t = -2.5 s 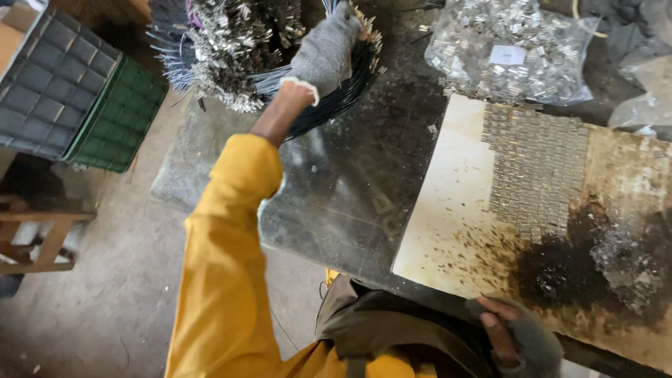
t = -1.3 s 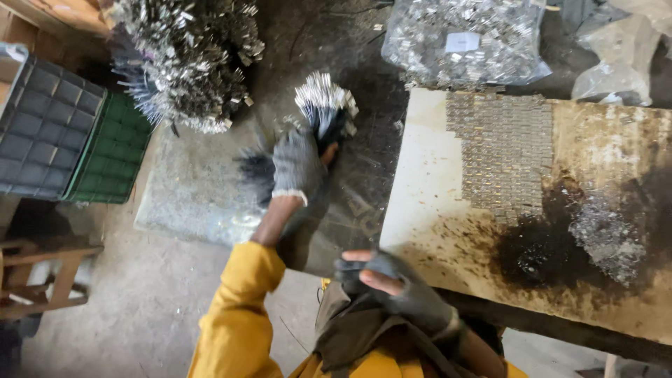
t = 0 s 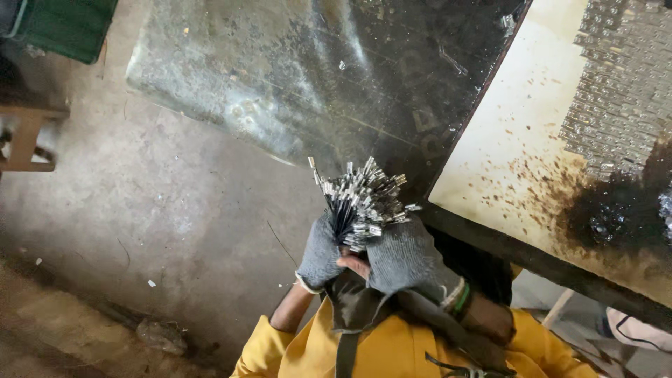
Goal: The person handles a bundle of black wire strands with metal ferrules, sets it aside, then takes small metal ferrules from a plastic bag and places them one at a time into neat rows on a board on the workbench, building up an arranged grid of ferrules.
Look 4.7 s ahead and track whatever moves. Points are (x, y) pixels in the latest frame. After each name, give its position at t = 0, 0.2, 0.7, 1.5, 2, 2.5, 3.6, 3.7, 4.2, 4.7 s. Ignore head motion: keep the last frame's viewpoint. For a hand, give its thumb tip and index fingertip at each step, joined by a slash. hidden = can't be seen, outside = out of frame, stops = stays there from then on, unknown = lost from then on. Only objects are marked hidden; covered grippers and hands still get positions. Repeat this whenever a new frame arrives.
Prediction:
bundle of black wires with metal ferrules: (357, 208) (341, 211) (347, 252) (378, 238) (301, 200) (328, 123) (337, 118) (330, 120) (372, 122) (355, 86)
pink tie strip: hidden hidden hidden hidden hidden outside outside outside (415, 140) (411, 98)
left hand: (357, 239)/(356, 212) (351, 249)/(355, 225) (371, 274)/(381, 239) (375, 260)/(388, 230) (327, 217)/(327, 198) (339, 112)/(342, 100) (343, 114)/(348, 98) (334, 110)/(344, 96) (390, 105)/(400, 95) (390, 76)/(376, 39)
right hand: (345, 266)/(352, 226) (409, 263)/(399, 223) (344, 311)/(326, 220) (384, 244)/(358, 202) (379, 194)/(373, 178) (510, 1)/outside outside outside (405, 109)/(401, 110) (420, 114)/(424, 112)

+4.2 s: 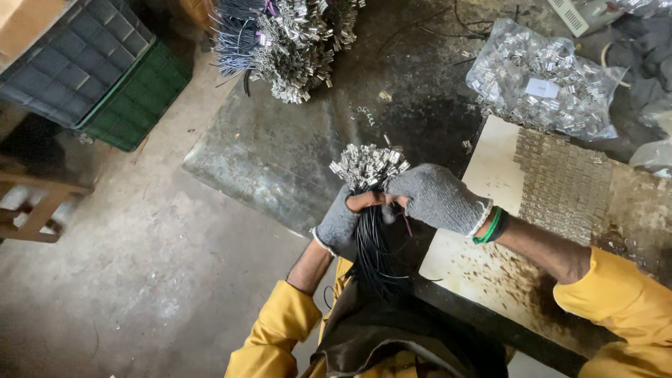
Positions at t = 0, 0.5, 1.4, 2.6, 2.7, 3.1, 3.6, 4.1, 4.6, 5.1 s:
bundle of black wires with metal ferrules: (371, 208) (358, 181) (358, 190) (327, 200) (337, 210) (344, 203) (355, 188) (334, 184) (333, 181) (330, 178)
pink tie strip: (405, 217) (401, 189) (395, 205) (350, 166) (367, 188) (369, 192) (363, 187) (357, 181) (357, 177) (362, 187)
left hand: (385, 195)/(393, 189) (385, 175)/(375, 150) (373, 191)/(353, 176) (374, 198)/(365, 181) (364, 202)/(359, 179) (343, 170)/(347, 165) (363, 183)/(366, 178) (355, 189)/(354, 180) (355, 186)/(349, 178) (352, 187)/(358, 191)
right hand: (397, 198)/(394, 198) (409, 203)/(412, 202) (437, 244)/(428, 228) (378, 194)/(380, 186) (377, 189)/(373, 185) (375, 191)/(373, 186) (372, 165)/(376, 164) (362, 174)/(372, 169) (346, 162)/(354, 162) (340, 163)/(348, 159)

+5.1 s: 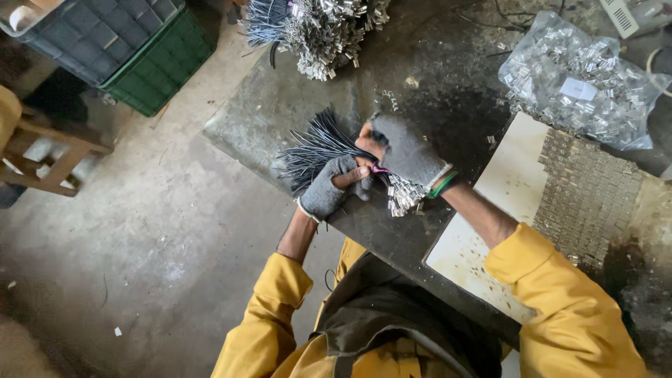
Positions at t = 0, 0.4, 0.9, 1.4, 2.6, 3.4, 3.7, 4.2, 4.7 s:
pink tie strip: (379, 170) (375, 166) (374, 166) (373, 159) (366, 164) (365, 157) (365, 154) (364, 155) (370, 158)
left hand: (368, 170)/(373, 176) (367, 168)/(376, 167) (365, 198)/(374, 188) (350, 192)/(363, 180) (364, 138)/(356, 147) (357, 155)/(360, 159) (357, 160)/(361, 166) (356, 156)/(360, 160) (358, 165)/(358, 166)
right hand: (359, 145)/(367, 142) (375, 161)/(390, 162) (378, 149)/(386, 149) (375, 144)/(378, 141) (365, 148)/(366, 155) (369, 167)/(372, 157) (363, 141)/(366, 140) (367, 171)/(370, 151) (378, 157)/(387, 155)

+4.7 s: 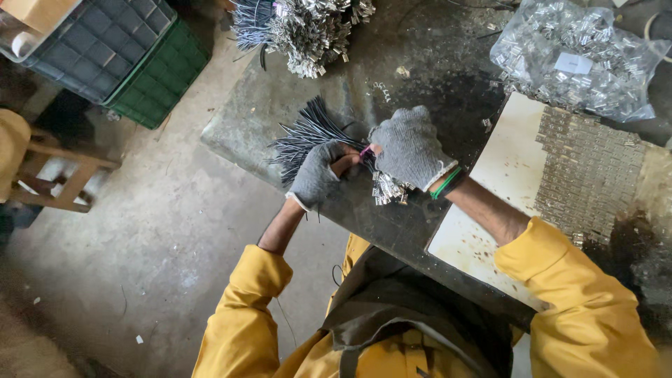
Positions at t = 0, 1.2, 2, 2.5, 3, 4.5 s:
bundle of black wires with metal ferrules: (338, 151) (330, 128) hidden hidden hidden hidden
pink tie strip: (366, 151) (359, 125) hidden hidden hidden hidden
clear plastic bag of ferrules with white label: (575, 58) (575, 58) (575, 58) (575, 58) (575, 58) (573, 38)
left hand: (355, 159)/(355, 160) (332, 122)/(354, 109) outside (372, 167)/(370, 161) (503, 134)/(511, 107) (502, 92)/(497, 72)
right hand: (374, 149)/(383, 147) (578, 278)/(596, 239) (609, 375)/(623, 363) outside (570, 301)/(573, 278) (601, 99)/(610, 92)

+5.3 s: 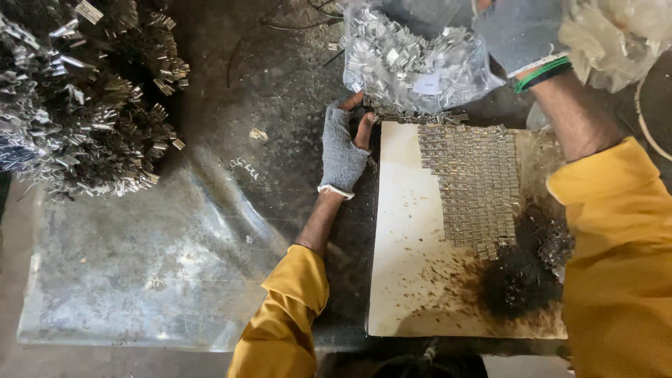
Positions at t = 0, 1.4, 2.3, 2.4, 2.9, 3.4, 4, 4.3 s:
clear plastic bag of ferrules with white label: hidden (408, 50) (409, 54) (410, 55) (414, 53) (437, 49) (426, 50) (430, 45)

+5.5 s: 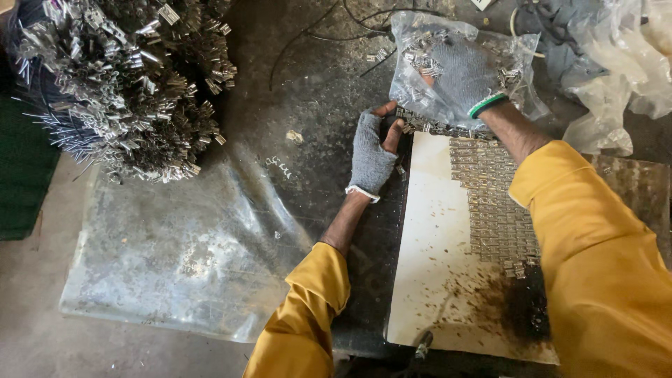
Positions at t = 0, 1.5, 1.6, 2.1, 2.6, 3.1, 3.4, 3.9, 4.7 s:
clear plastic bag of ferrules with white label: (462, 71) (479, 127) (479, 127) (479, 127) (479, 127) hidden hidden hidden hidden
handful of small metal ferrules: (436, 61) (434, 205) (434, 211) (440, 254) stops
left hand: (399, 122)/(392, 104) (396, 162)/(410, 134) (395, 161)/(410, 133) (405, 145)/(407, 110) (416, 139)/(419, 114) (422, 211)/(418, 182) (393, 331)/(395, 317) outside/(415, 373) (409, 355)/(409, 340)
right hand: (417, 75)/(426, 45) (440, 178)/(426, 166) (450, 187)/(433, 172) (490, 255)/(444, 237) (474, 297)/(455, 261) (485, 297)/(489, 290) (491, 314)/(498, 310) (525, 354)/(526, 350) outside

